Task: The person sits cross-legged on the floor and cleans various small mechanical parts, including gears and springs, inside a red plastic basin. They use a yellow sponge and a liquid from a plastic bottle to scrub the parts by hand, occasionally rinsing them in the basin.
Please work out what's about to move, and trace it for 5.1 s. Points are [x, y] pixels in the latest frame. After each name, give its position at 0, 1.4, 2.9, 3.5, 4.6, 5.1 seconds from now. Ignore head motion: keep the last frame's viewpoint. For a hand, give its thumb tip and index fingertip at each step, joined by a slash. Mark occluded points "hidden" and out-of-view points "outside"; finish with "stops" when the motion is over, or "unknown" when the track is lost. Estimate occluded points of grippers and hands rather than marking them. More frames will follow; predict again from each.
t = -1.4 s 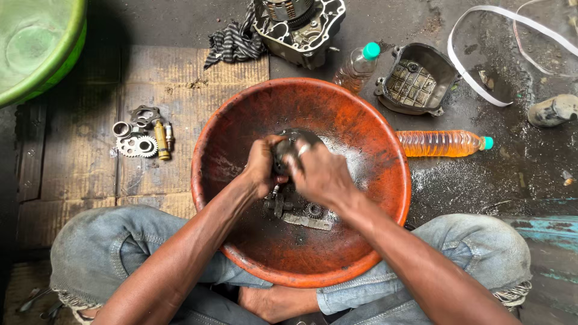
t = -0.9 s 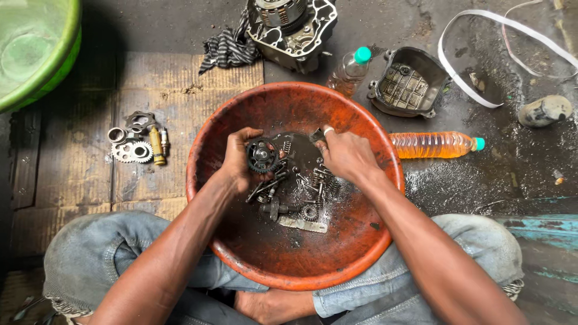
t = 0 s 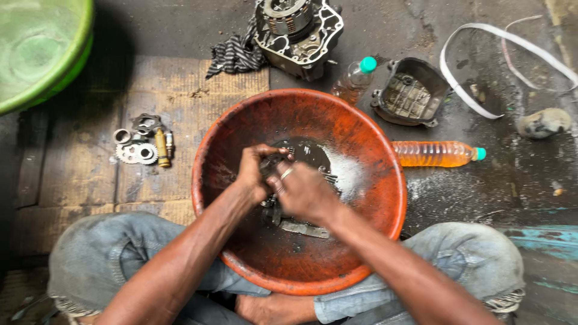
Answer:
dark metal gear assembly: [270, 167] [269, 155] [270, 162] [278, 164] stops
small grimy sponge: hidden [302, 154] [277, 155] [307, 148] [297, 155] [297, 146]
left hand: [271, 149]/[281, 151] [263, 131]/[278, 141] [272, 141]/[278, 145] [282, 149]/[291, 150] stops
right hand: [279, 170]/[283, 166] [311, 157]/[314, 158] [280, 163]/[288, 153] [314, 152]/[321, 153] [314, 161]/[306, 159] [316, 149]/[309, 144]

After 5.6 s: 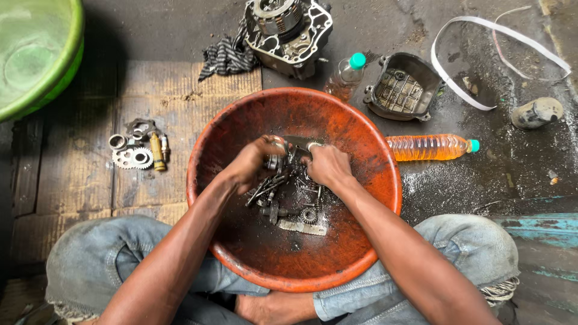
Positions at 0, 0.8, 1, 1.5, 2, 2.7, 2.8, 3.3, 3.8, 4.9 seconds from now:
dark metal gear assembly: [274, 161] [280, 163] [283, 161] [280, 160] [285, 165] [284, 156] [284, 158] [275, 158] [284, 158] [285, 158]
small grimy sponge: [302, 157] [287, 159] [293, 153] [288, 155] [304, 137] [303, 150] [301, 154] [285, 150] [296, 155] [312, 136]
left hand: [281, 149]/[288, 146] [293, 176]/[288, 162] [292, 176]/[286, 156] [294, 178]/[287, 136] [293, 185]/[288, 141] [287, 170]/[283, 146] [288, 173]/[286, 148] [287, 174]/[287, 151] [294, 170]/[286, 144] [287, 172]/[284, 146]
right hand: [307, 160]/[314, 159] [310, 156]/[300, 151] [307, 157]/[298, 149] [303, 153]/[295, 148] [317, 140]/[312, 136] [310, 160]/[311, 151] [308, 162]/[306, 150] [299, 157]/[294, 141] [306, 159]/[305, 152] [318, 143]/[320, 140]

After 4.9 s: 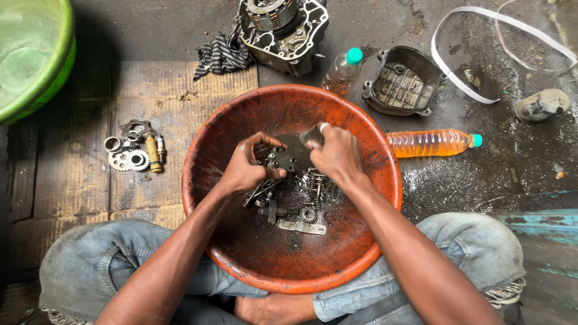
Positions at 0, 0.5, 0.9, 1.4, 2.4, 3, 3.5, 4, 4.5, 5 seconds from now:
dark metal gear assembly: [282, 161] [281, 157] [282, 162] [277, 162] [279, 160] [277, 162] [275, 168] [277, 173] [278, 170] [279, 166]
small grimy sponge: [311, 137] [305, 157] [293, 153] [289, 160] [303, 140] [302, 144] [281, 164] [284, 166] [297, 158] [292, 141]
left hand: [284, 175]/[281, 149] [280, 168]/[284, 142] [274, 174]/[287, 150] [272, 174]/[287, 153] [270, 173]/[286, 149] [280, 185]/[279, 145] [281, 187]/[284, 134] [273, 194]/[289, 137] [269, 190]/[284, 130] [275, 186]/[279, 123]
right hand: [317, 144]/[318, 142] [323, 162]/[309, 152] [306, 151]/[287, 156] [301, 162]/[284, 164] [318, 142]/[304, 134] [316, 149]/[295, 142] [300, 154]/[281, 157] [305, 151]/[284, 156] [313, 155]/[289, 147] [299, 151]/[303, 138]

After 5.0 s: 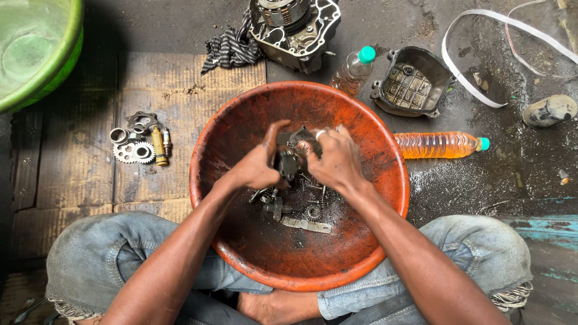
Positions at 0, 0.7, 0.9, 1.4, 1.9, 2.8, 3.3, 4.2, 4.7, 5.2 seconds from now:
dark metal gear assembly: [287, 164] [285, 159] [280, 156] [280, 160] [283, 160] [279, 155] [277, 164] stops
small grimy sponge: [301, 140] [310, 156] [305, 153] [291, 163] [291, 158] [307, 160] [279, 155] [285, 157] [308, 140] [309, 154]
left hand: [282, 184]/[288, 122] [288, 178]/[286, 131] [289, 176]/[282, 127] [294, 181]/[286, 127] [293, 182]/[290, 131] [274, 131]/[291, 137] [280, 148]/[288, 143] [277, 146]/[283, 150] [279, 144]/[283, 146] [275, 130]/[287, 145]
right hand: [307, 150]/[311, 137] [316, 165]/[318, 157] [326, 161]/[316, 155] [315, 153]/[292, 153] [310, 149]/[294, 148] [324, 162]/[311, 159] [309, 155]/[283, 150] [307, 157]/[284, 151] [323, 140]/[311, 132] [326, 158]/[317, 150]

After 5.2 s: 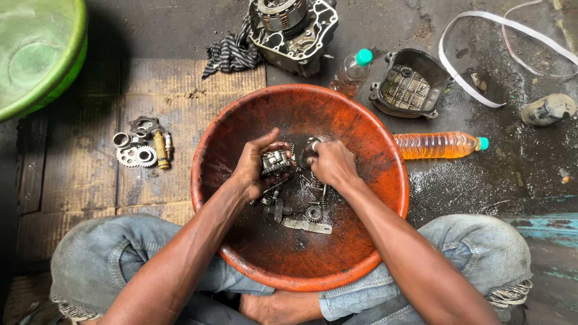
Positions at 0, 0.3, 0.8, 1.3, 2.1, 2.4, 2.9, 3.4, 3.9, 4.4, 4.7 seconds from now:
small grimy sponge: [308, 154] [286, 153] [284, 141] [300, 149] [300, 145] [310, 140] [306, 149] [290, 149] [292, 153] [289, 152] [298, 149]
left hand: [274, 131]/[286, 145] [281, 150]/[287, 149] [277, 152]/[286, 154] [278, 152]/[285, 155] [278, 151]/[283, 153] [269, 125]/[286, 148] [282, 135]/[284, 150] [277, 152]/[282, 150] [278, 148]/[275, 146] [280, 148]/[281, 146] [280, 145]/[281, 145]
right hand: [325, 158]/[316, 150] [305, 156]/[285, 146] [306, 159]/[285, 150] [305, 160]/[285, 152] [306, 151]/[285, 148] [327, 148]/[313, 137] [320, 154]/[306, 148] [310, 152]/[289, 145] [311, 152]/[288, 147] [305, 150]/[289, 143] [308, 157]/[287, 149]

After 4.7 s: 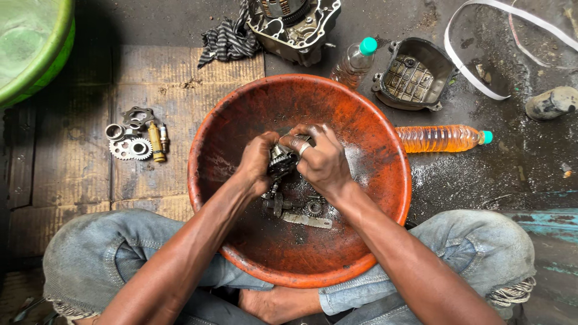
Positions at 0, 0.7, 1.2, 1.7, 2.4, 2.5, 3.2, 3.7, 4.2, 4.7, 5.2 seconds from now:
dark metal gear assembly: [282, 159] [276, 157] [277, 159] [280, 159] [278, 164] [279, 164] [277, 167] [280, 176] [280, 176] [282, 165] [282, 168]
small grimy sponge: [297, 142] [307, 148] [291, 149] [290, 151] [296, 146] [296, 147] [310, 152] [290, 157] [286, 159] [311, 144] [295, 150]
left hand: [279, 137]/[280, 137] [282, 139]/[284, 136] [282, 137]/[279, 128] [278, 136]/[277, 135] [278, 142]/[280, 142] [277, 142]/[279, 141] [286, 145]/[281, 142] [274, 155]/[284, 153] [278, 154]/[284, 154] [287, 147]/[291, 149] [281, 152]/[289, 147]
right hand: [308, 150]/[286, 141] [324, 157]/[313, 149] [309, 150]/[283, 145] [305, 151]/[282, 145] [305, 150]/[281, 146] [304, 152]/[282, 145] [322, 159]/[311, 154] [298, 163]/[280, 159] [302, 159]/[285, 160] [325, 155]/[312, 152] [293, 158]/[301, 150]

